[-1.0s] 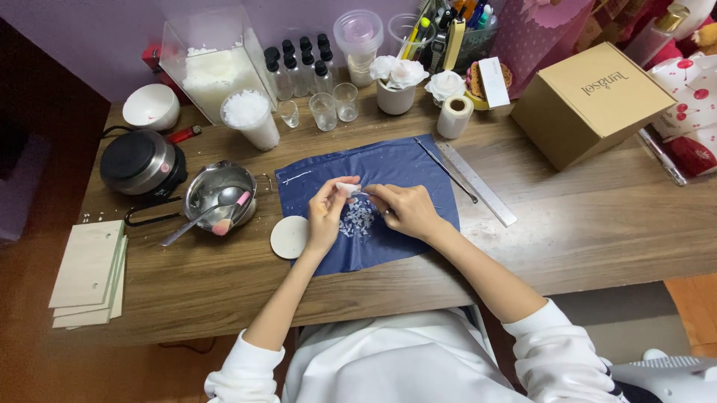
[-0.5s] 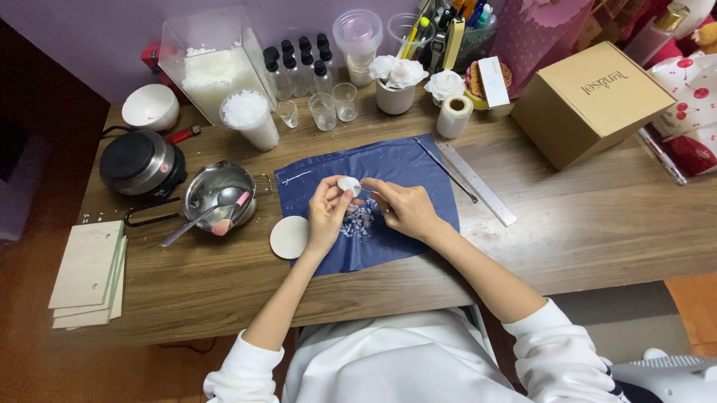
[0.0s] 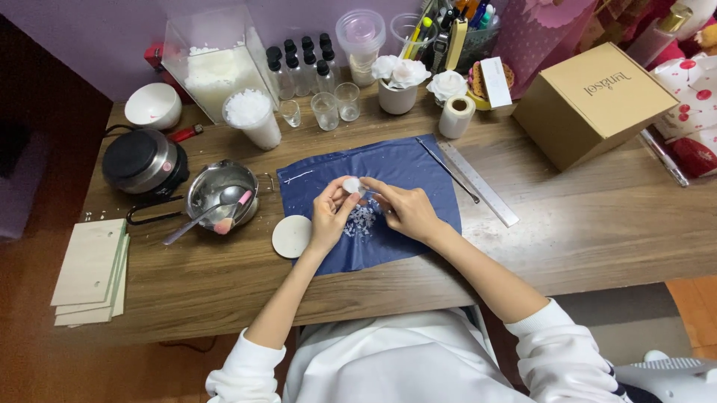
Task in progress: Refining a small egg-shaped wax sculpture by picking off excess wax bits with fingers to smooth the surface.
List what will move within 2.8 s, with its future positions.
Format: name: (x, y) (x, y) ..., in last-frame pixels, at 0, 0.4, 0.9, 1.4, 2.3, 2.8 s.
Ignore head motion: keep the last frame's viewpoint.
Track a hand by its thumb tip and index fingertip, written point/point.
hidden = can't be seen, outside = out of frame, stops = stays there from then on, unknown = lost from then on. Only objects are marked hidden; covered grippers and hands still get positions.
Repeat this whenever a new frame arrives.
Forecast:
thin metal carving tool: (392, 199) (394, 202) (393, 199) (408, 196) stops
right hand: (379, 196)/(363, 180) (382, 200)/(367, 185) (380, 196)/(368, 178) (379, 191)/(372, 187) (392, 204)/(366, 189) (380, 200)/(374, 195)

